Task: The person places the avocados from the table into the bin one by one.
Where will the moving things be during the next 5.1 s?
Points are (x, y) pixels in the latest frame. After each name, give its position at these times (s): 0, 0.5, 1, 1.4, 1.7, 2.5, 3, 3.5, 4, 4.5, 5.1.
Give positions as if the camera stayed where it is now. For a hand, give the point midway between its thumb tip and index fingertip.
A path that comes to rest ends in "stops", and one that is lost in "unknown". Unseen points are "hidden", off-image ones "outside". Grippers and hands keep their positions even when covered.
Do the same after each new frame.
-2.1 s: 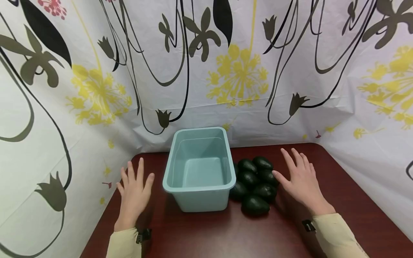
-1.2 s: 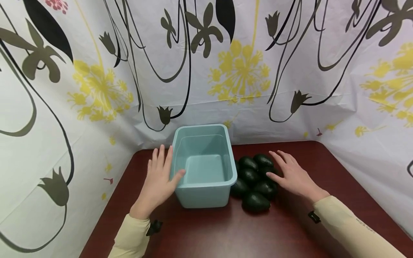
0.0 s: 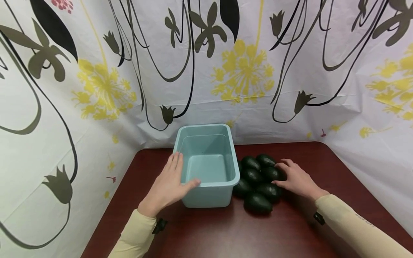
dark green avocado: (274, 173) (273, 174) (274, 174) (275, 171) (274, 167) (270, 155) (265, 149) (256, 143) (246, 135) (238, 135) (226, 135)
right hand: (278, 175) (277, 174) (278, 174) (279, 171) (279, 167) (275, 154) (270, 149) (261, 143) (252, 135) (243, 135) (231, 135)

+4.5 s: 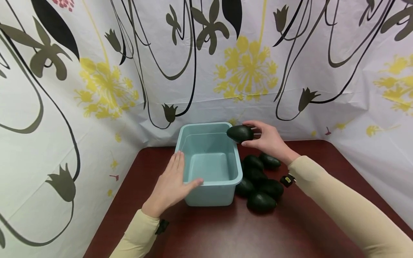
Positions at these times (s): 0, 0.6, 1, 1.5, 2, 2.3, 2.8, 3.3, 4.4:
dark green avocado: (240, 133) (228, 134) (222, 136) (216, 139) (212, 145) (211, 147) (210, 149) (209, 152) (213, 154)
right hand: (246, 134) (234, 134) (228, 135) (221, 138) (216, 145) (214, 148) (213, 150) (212, 153) (221, 142)

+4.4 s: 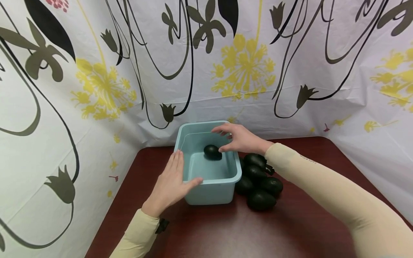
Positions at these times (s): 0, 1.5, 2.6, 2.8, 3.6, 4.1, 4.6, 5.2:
dark green avocado: (270, 186) (270, 186) (270, 186) (270, 186) (270, 185) (270, 183) (269, 175) (268, 163)
right hand: (219, 141) (250, 147) (267, 172) (269, 175) (273, 185) (273, 183) (273, 176) (272, 163)

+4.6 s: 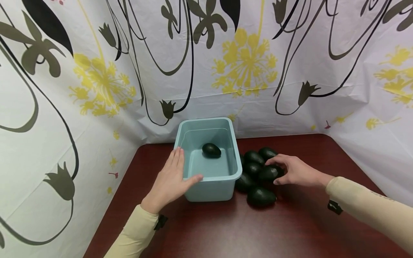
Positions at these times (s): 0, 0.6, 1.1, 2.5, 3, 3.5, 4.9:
dark green avocado: (270, 173) (269, 161) (266, 150) (230, 121) (215, 120) (205, 130) (224, 164)
right hand: (274, 174) (273, 161) (269, 150) (233, 121) (218, 122) (206, 131) (206, 137)

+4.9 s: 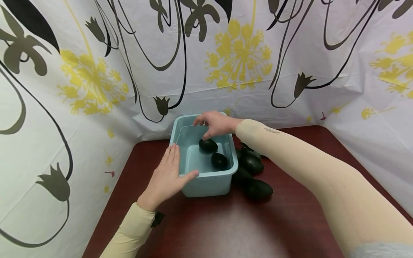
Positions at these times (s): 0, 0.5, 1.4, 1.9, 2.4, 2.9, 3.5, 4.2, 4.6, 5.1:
dark green avocado: (258, 191) (258, 191) (258, 191) (258, 191) (258, 191) (258, 191) (258, 191) (258, 190) (259, 189) (263, 177)
right hand: (201, 133) (207, 131) (221, 135) (232, 133) (248, 141) (256, 160) (261, 182) (260, 190) (261, 189) (265, 177)

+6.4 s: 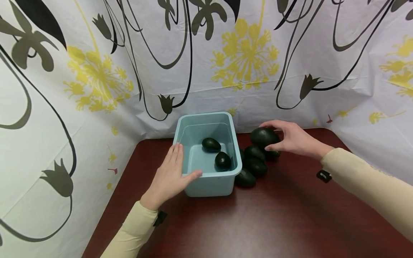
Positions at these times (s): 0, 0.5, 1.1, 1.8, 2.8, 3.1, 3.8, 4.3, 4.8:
dark green avocado: (265, 138) (258, 125) (242, 120) (225, 125) (217, 139) (216, 142) (196, 151) stops
right hand: (266, 138) (261, 125) (244, 120) (228, 125) (221, 139) (219, 143) (218, 144) (220, 139) (226, 132)

